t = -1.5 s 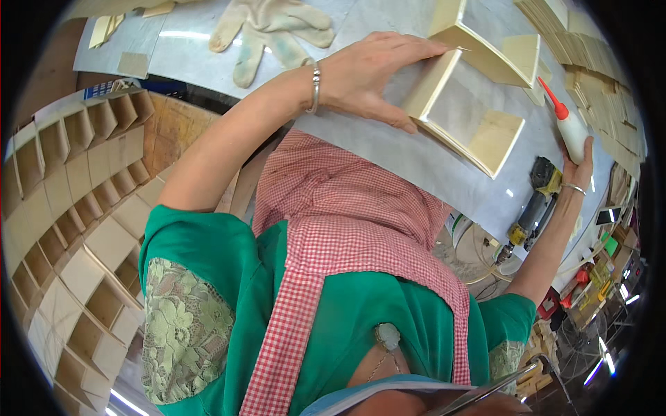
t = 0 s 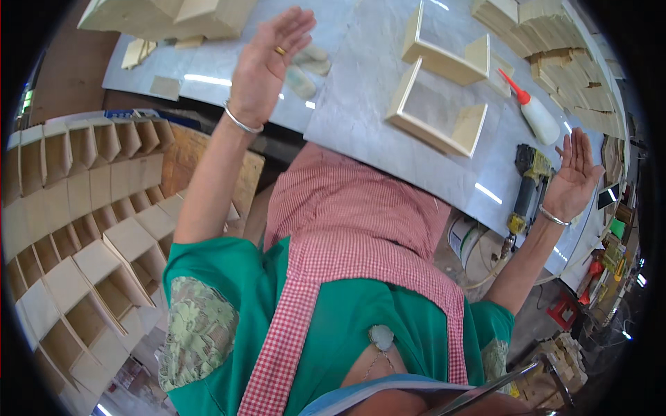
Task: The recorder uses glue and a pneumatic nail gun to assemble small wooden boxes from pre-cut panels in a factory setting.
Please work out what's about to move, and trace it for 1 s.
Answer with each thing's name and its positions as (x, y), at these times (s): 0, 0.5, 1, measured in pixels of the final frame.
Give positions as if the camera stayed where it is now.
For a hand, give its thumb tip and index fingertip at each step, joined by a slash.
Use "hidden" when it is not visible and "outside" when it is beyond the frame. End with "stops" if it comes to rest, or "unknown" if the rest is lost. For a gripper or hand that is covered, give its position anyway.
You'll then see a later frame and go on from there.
left hand: (260, 23)/(300, 10) (178, 80)/(218, 37) (286, 72)/(340, 7)
right hand: (603, 167)/(582, 135) (590, 251)/(583, 199) (577, 275)/(577, 224)

